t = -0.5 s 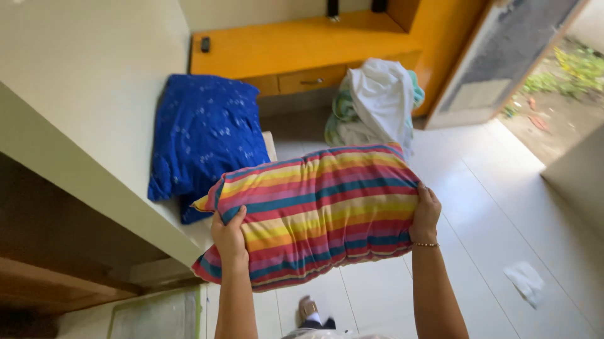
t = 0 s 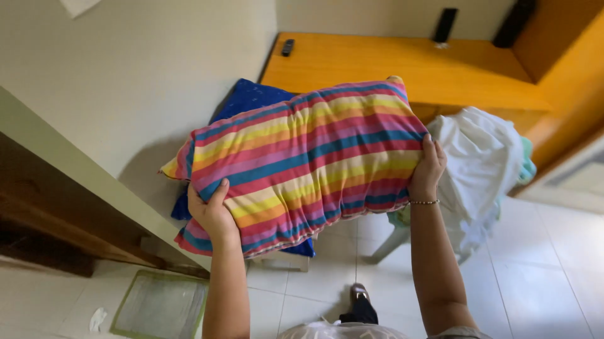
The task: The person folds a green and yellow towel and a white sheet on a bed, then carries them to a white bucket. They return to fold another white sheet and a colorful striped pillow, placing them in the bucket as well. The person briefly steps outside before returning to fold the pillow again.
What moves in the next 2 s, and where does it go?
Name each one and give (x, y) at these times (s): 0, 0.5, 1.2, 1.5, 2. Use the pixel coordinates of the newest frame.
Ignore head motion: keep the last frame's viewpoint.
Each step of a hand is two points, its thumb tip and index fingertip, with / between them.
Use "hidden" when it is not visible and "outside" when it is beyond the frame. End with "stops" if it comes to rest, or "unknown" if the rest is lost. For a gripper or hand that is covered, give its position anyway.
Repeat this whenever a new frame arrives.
colorful striped pillow: (304, 168) (256, 113) (254, 121) (246, 119) (250, 132)
left hand: (226, 180)/(208, 168) (219, 176)/(190, 167) (231, 140)/(195, 130) (216, 106)/(187, 101) (219, 130)/(192, 130)
right hand: (429, 138)/(419, 142) (349, 58)/(348, 64) (229, 108)/(217, 95) (233, 106)/(213, 104) (231, 102)/(219, 93)

